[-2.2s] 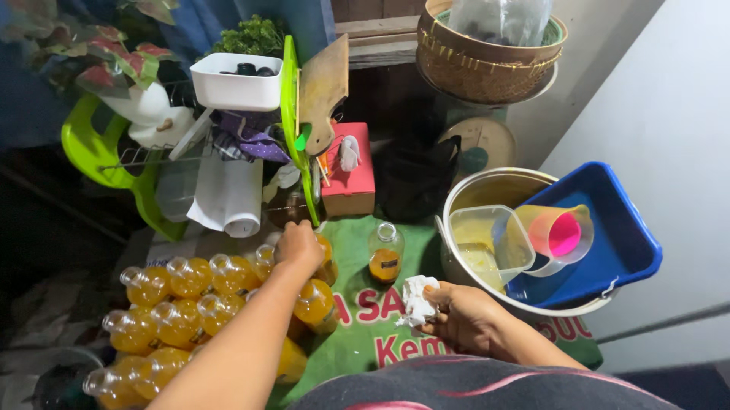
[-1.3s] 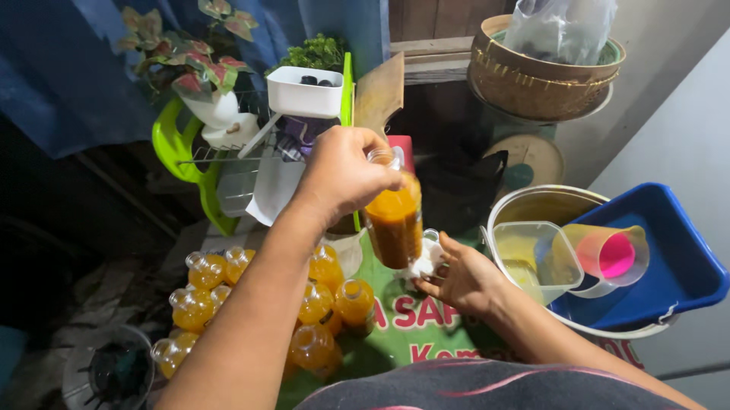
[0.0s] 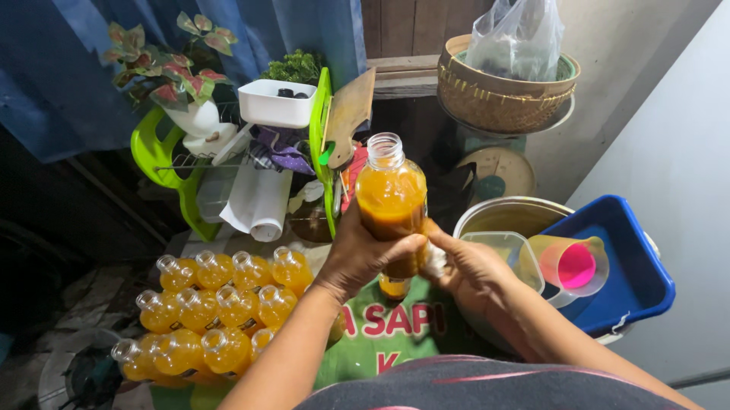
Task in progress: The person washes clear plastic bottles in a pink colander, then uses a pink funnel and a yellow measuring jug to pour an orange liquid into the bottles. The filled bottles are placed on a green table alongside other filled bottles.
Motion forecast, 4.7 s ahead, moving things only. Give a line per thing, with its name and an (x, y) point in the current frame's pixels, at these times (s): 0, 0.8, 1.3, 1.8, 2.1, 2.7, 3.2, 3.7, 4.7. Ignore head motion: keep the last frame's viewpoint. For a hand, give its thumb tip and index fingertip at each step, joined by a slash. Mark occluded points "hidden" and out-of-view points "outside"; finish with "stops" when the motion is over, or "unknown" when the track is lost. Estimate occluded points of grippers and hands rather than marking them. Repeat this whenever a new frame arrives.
clear plastic bottle of orange liquid: (392, 212) (401, 211) (409, 209) (404, 208) (398, 211) (406, 216) (412, 234) (413, 235) (399, 224)
crumpled white tissue: (433, 261) (432, 172) (444, 175) (402, 208) (390, 192) (426, 202) (431, 173) (438, 189) (433, 195)
left hand: (421, 242)/(401, 191) (428, 233)/(395, 195) (435, 235)/(400, 196) (423, 225)/(393, 202) (425, 223)/(401, 209) (437, 242)/(407, 210) (432, 264)/(413, 207) (434, 269)/(426, 214) (425, 252)/(401, 198)
right hand: (434, 228)/(421, 233) (433, 187)/(423, 171) (442, 204)/(437, 172) (407, 231)/(400, 210) (392, 231)/(379, 211) (430, 236)/(419, 217) (443, 159)/(420, 160) (445, 248)/(396, 185) (424, 231)/(425, 182)

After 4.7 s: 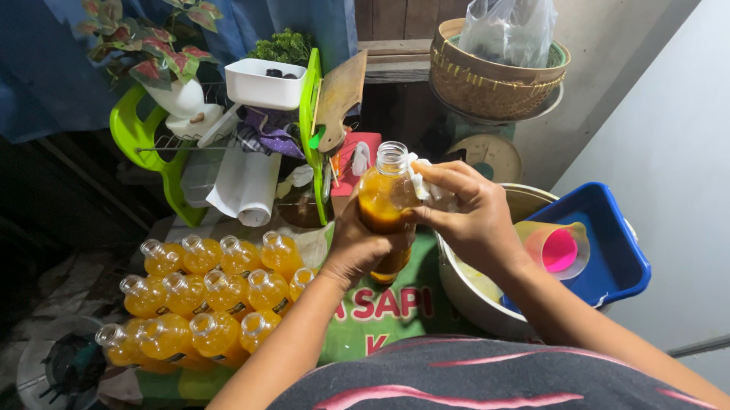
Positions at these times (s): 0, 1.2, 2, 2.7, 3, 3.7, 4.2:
clear plastic bottle of orange liquid: (387, 208) (381, 189) (393, 193) (378, 189) (377, 183) (396, 196) (393, 220)
crumpled white tissue: (422, 179) (411, 234) (405, 268) (413, 191) (413, 209) (407, 256) (413, 282)
left hand: (413, 236)/(389, 182) (410, 214)/(381, 163) (416, 218)/(391, 165) (414, 208)/(377, 172) (414, 200)/(378, 168) (430, 217)/(386, 170) (390, 225)/(406, 155)
right hand: (412, 215)/(415, 165) (415, 224)/(399, 217) (418, 218)/(385, 247) (421, 211)/(407, 194) (410, 221)/(396, 216) (416, 210)/(386, 229) (401, 221)/(379, 247)

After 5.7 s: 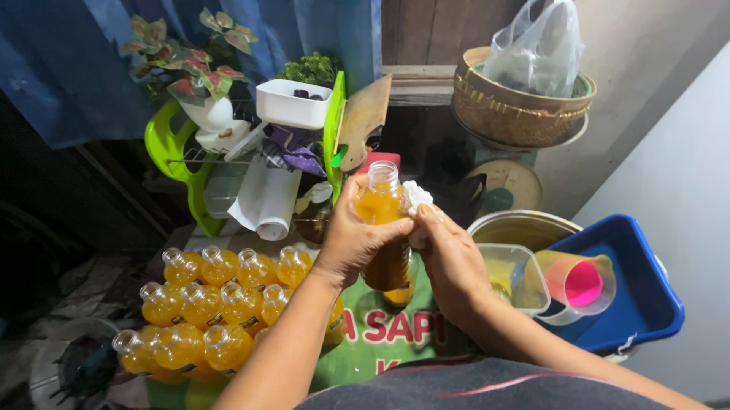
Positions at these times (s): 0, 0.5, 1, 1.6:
clear plastic bottle of orange liquid: (383, 225) (381, 223) (391, 227) (403, 244)
crumpled white tissue: (416, 202) (413, 255) (403, 290) (423, 303)
left hand: (411, 224)/(387, 182) (412, 222)/(387, 179) (425, 221)/(396, 179) (403, 263)/(414, 197)
right hand: (427, 212)/(415, 226) (417, 245)/(410, 251) (416, 255)/(384, 260) (410, 251)/(388, 273)

